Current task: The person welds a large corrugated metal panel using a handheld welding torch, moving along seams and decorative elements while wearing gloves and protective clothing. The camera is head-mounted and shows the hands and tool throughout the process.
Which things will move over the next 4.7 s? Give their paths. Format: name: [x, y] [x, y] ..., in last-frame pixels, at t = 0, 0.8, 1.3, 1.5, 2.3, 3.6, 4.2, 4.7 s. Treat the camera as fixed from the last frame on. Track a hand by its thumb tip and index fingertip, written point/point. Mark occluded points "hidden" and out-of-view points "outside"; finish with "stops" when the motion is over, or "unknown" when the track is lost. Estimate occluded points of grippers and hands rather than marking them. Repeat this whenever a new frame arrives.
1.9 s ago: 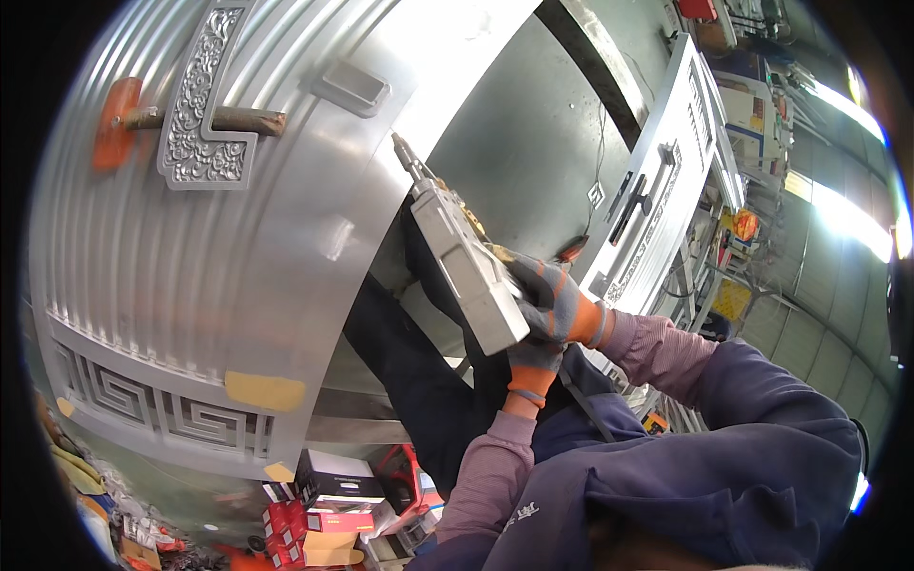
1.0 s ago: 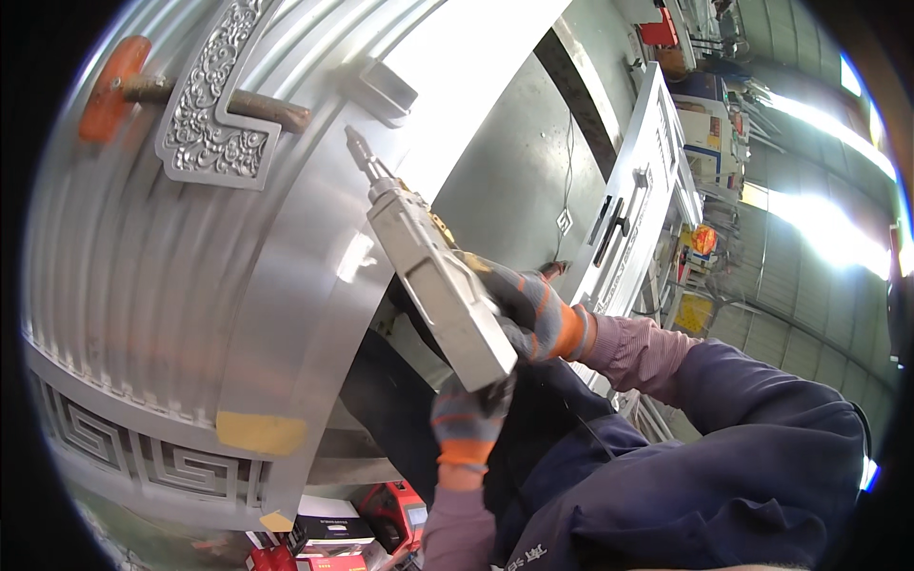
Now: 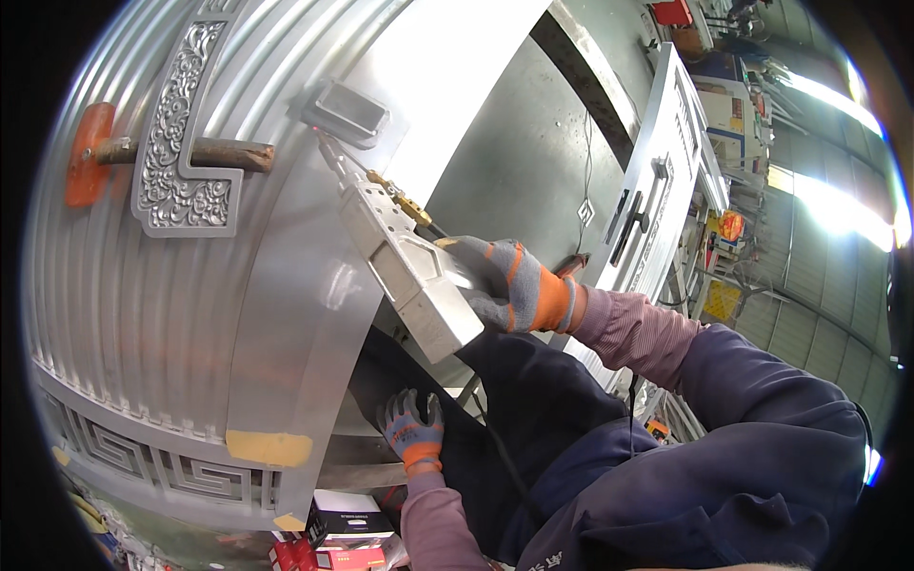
silver handheld laser welding gun: [401, 261] [407, 264] [414, 266] [417, 269] [430, 277] [412, 275] [414, 278] [649, 90]
left hand: [433, 400]/[414, 393] [432, 399]/[413, 393] [432, 400]/[413, 393] [431, 401]/[414, 394] [430, 400]/[414, 394] [429, 401]/[413, 396] [426, 400]/[411, 395] [353, 193]/[313, 160]
right hand: [466, 302]/[442, 256] [474, 303]/[442, 256] [471, 307]/[446, 256] [475, 310]/[449, 258] [491, 316]/[464, 269] [475, 317]/[450, 256] [478, 314]/[448, 250] [648, 170]/[641, 106]

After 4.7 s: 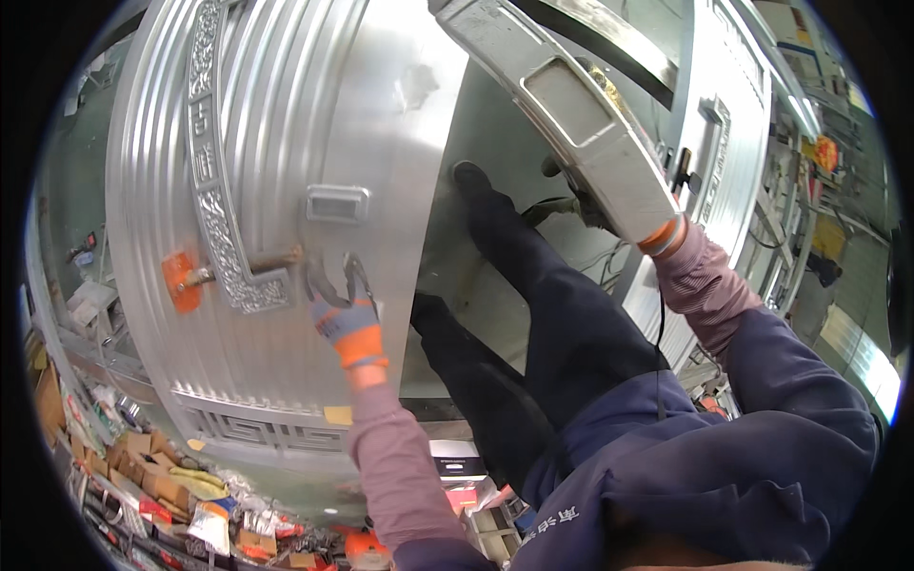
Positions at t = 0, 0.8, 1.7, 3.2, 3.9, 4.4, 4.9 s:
silver handheld laser welding gun: [560, 103] [422, 107] [410, 105] [414, 107] [429, 110] [435, 105] [443, 106]
left hand: [352, 264]/[319, 251] [352, 259]/[306, 240] [352, 246]/[305, 217] [354, 256]/[308, 222] [350, 236]/[316, 235] [358, 260]/[319, 251] [359, 252]/[309, 227]
right hand: [565, 210]/[555, 127] [473, 100]/[470, 133] [461, 92]/[450, 116] [467, 113]/[449, 127] [482, 109]/[471, 126] [492, 112]/[468, 118] [498, 109]/[471, 115]

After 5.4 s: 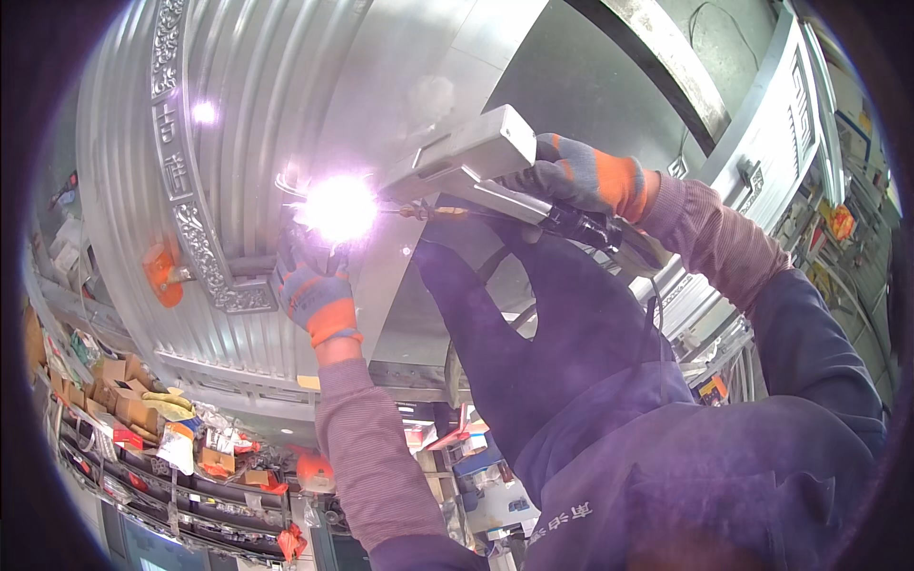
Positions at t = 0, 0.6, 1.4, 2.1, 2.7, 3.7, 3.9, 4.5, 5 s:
silver handheld laser welding gun: [466, 161] [440, 160] [420, 155] [421, 151] [439, 157] [529, 179] [551, 256] [454, 297] [444, 299]
left hand: [341, 265]/[301, 253] [341, 267]/[307, 265] [340, 263]/[306, 241] [334, 266]/[314, 249] [341, 260]/[315, 251] [343, 263]/[308, 242] [495, 367]/[489, 329] [444, 403]/[435, 385] [427, 397]/[417, 374]
right hand: [528, 213]/[488, 180] [508, 214]/[475, 185] [482, 174]/[459, 170] [490, 206]/[467, 181] [504, 213]/[474, 176] [588, 247]/[558, 217] [593, 311]/[554, 281] [451, 353]/[454, 320] [439, 355]/[435, 326]

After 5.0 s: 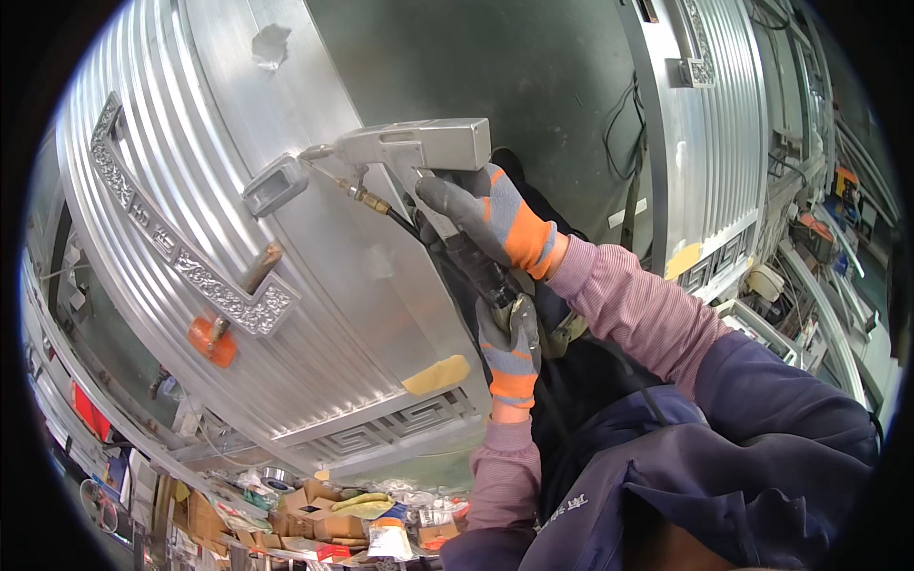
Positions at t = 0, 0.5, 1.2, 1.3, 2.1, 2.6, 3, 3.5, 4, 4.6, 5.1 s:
silver handheld laser welding gun: [411, 150] [411, 146] [412, 149] [413, 151] [420, 163] [438, 170] [416, 145] [413, 143] [412, 144] [419, 153] [423, 160]
left hand: [520, 302]/[495, 283] [523, 298]/[506, 283] [527, 299]/[510, 284] [528, 300]/[511, 284] [534, 309]/[515, 294] [548, 318]/[525, 303] [529, 297]/[504, 282] [527, 295]/[501, 281] [527, 296]/[502, 279] [531, 300]/[512, 289] [533, 308]/[514, 296]
right hand: [425, 192]/[416, 176] [425, 182]/[412, 177] [427, 187]/[416, 188] [428, 187]/[416, 187] [436, 203]/[424, 193] [457, 209]/[443, 191] [435, 182]/[422, 179] [430, 177]/[422, 189] [431, 175]/[421, 191] [438, 186]/[430, 202] [440, 196]/[429, 203]

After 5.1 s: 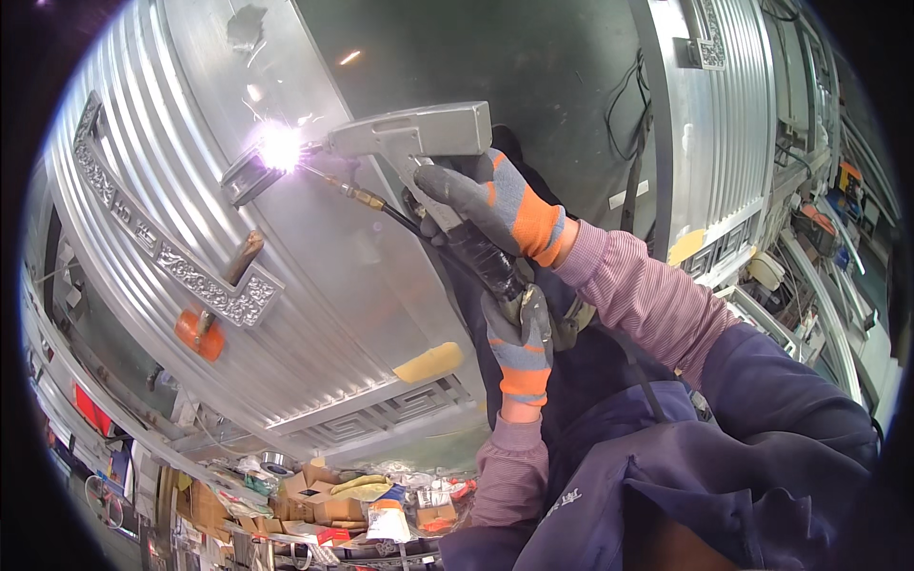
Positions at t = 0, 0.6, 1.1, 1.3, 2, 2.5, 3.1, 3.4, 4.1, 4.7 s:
silver handheld laser welding gun: [408, 137] [477, 116] outside outside hidden outside outside outside outside outside
left hand: [529, 297]/[509, 282] [598, 302]/[576, 279] [734, 204]/[702, 162] [719, 131]/[681, 87] outside outside outside outside outside outside
right hand: [426, 176]/[415, 184] [510, 170]/[489, 149] outside unknown

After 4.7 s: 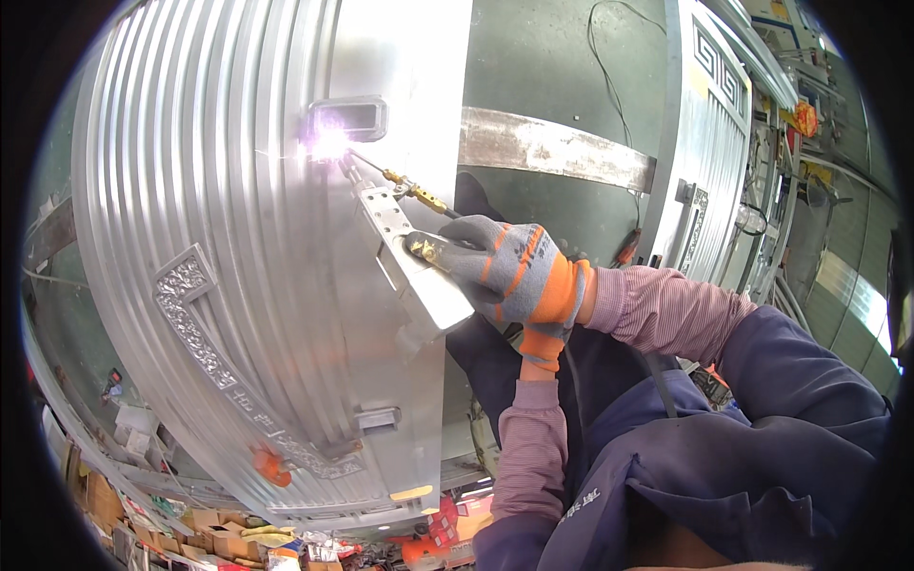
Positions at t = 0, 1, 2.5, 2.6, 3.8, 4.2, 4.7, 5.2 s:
silver handheld laser welding gun: [408, 256] [426, 255] [415, 261] [423, 257] [421, 256] [429, 254] [433, 256] [438, 256]
left hand: [558, 285]/[558, 262] [580, 291]/[564, 264] [590, 293]/[556, 259] [591, 291]/[561, 259] [593, 285]/[565, 254] [598, 290]/[563, 259] [602, 289]/[565, 258] [590, 283]/[568, 254]
right hand: [462, 288]/[422, 246] [481, 285]/[444, 248] [474, 297]/[448, 233] [478, 293]/[451, 229] [489, 285]/[455, 228] [496, 285]/[464, 229] [498, 289]/[469, 232] [504, 288]/[477, 233]

